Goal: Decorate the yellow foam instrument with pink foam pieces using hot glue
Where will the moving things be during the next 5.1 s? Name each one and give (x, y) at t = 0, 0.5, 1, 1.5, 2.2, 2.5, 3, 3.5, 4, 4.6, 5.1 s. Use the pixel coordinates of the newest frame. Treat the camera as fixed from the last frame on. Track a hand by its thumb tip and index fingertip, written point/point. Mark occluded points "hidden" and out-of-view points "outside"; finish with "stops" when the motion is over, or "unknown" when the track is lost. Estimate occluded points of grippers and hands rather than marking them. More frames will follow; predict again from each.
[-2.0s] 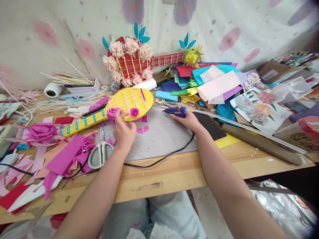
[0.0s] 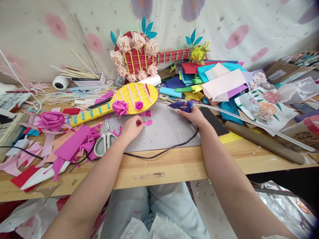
blue hot glue gun: (182, 106) (167, 116) (167, 115) (167, 115) (167, 115) (170, 112) (179, 107) stops
small pink foam petal: (146, 123) (147, 123) (147, 123) (147, 122) (147, 123) (148, 123) (149, 120) (146, 114) (141, 111) stops
left hand: (144, 124)/(142, 125) (148, 123)/(142, 122) (148, 121)/(141, 121) (148, 122)/(141, 121) (148, 123)/(142, 122) (150, 124)/(143, 122) (150, 121)/(148, 120) (146, 116)/(144, 114) (142, 114)/(140, 116) (137, 112)/(137, 113) (128, 113)/(128, 107)
right hand: (178, 111)/(180, 113) (163, 122)/(168, 124) (162, 121)/(169, 124) (163, 121)/(169, 124) (163, 120)/(169, 124) (165, 117)/(171, 120) (172, 111)/(177, 111) (172, 127)/(182, 125) (141, 114)/(143, 114) stops

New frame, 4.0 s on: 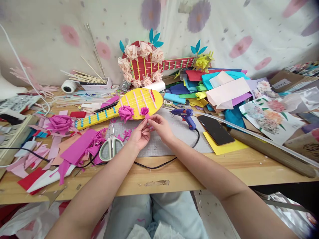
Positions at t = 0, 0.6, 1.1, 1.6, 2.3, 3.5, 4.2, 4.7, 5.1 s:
left hand: (147, 120)/(146, 121) (142, 117)/(143, 119) (134, 118)/(134, 112) (139, 121)/(135, 109) (142, 120)/(139, 108) (143, 116)/(139, 105) (142, 114)/(147, 102) (139, 113)/(142, 100) (153, 129)/(158, 124)
right hand: (147, 120)/(149, 120) (149, 118)/(151, 120) (148, 118)/(149, 120) (148, 117)/(149, 119) (147, 116)/(148, 118) (150, 112)/(147, 119) (150, 113)/(147, 119) (155, 111)/(153, 113) (168, 124)/(170, 123)

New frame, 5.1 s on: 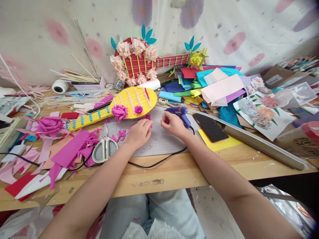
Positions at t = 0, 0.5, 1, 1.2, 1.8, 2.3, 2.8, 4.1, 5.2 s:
blue hot glue gun: (179, 112) (179, 112) (179, 112) (179, 110) (187, 106) (172, 114) (169, 117) (168, 117) (177, 111)
left hand: (148, 128)/(153, 123) (151, 127)/(150, 126) (148, 124)/(148, 125) (147, 123)/(147, 124) (148, 124)/(146, 123) stops
right hand: (162, 122)/(164, 122) (167, 127)/(176, 128) (183, 119)/(188, 117) (177, 118)/(180, 116) (180, 110)/(181, 112) (169, 120)/(170, 124) (165, 124)/(170, 125) (164, 123)/(168, 124) (173, 116)/(176, 118)

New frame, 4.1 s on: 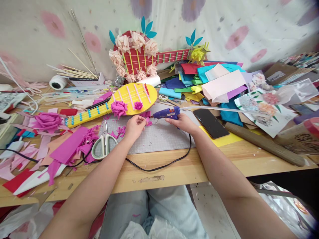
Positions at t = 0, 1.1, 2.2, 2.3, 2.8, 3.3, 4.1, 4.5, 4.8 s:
blue hot glue gun: (168, 113) (178, 108) stops
small pink foam petal: (148, 119) (147, 119) (134, 114) (132, 112) (123, 106) hidden hidden hidden hidden
left hand: (147, 120)/(145, 121) (147, 119)/(144, 121) (134, 113)/(127, 113) (130, 112)/(124, 111) (120, 105)/(118, 97) (129, 105)/(130, 96) (134, 108)/(137, 102) (135, 109)/(137, 103) (134, 105)/(136, 103)
right hand: (165, 120)/(168, 121) (174, 113)/(176, 115) (153, 126)/(162, 129) (145, 122)/(153, 127) (132, 108)/(129, 97) (139, 108)/(138, 98) stops

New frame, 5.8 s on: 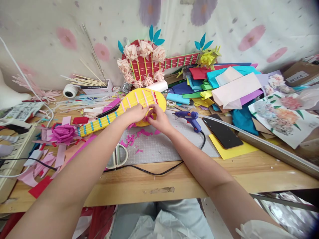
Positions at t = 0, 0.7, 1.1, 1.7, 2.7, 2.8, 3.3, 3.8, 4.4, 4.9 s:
left hand: (147, 107)/(143, 111) (146, 105)/(143, 109) (144, 103)/(141, 108) (150, 112)/(152, 109) (155, 133)/(156, 127) (155, 134)/(156, 127) (156, 133)/(156, 126) (156, 132)/(156, 125) (153, 129)/(154, 124) (156, 131)/(152, 128)
right hand: (149, 118)/(147, 109) (149, 118)/(147, 109) (153, 112)/(151, 104) (166, 129)/(160, 125) (160, 131)/(157, 126) (161, 131)/(157, 126) (161, 130)/(157, 126) (161, 130)/(156, 125) (159, 132)/(155, 125) (163, 131)/(160, 124)

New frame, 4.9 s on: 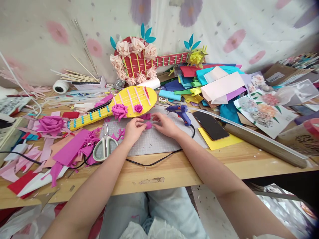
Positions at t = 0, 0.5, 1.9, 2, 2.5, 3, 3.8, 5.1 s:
blue hot glue gun: (179, 110) (179, 110) (167, 116) (167, 116) (166, 116) (178, 110) stops
small pink foam petal: (148, 124) (147, 123) (146, 123) (146, 123) (147, 124) (148, 124) (143, 119) (149, 112)
left hand: (147, 125)/(144, 122) (147, 124)/(143, 123) (146, 124)/(141, 119) (146, 124)/(141, 119) (146, 124)/(141, 120) (149, 124)/(141, 121) (145, 120)/(138, 120) (139, 118)/(137, 117)
right hand: (154, 125)/(151, 118) (181, 118)/(188, 118) (163, 123)/(165, 122) (163, 123)/(165, 122) (162, 123)/(164, 122) (173, 115)/(175, 117) (183, 123)/(190, 123) (147, 114)/(150, 114)

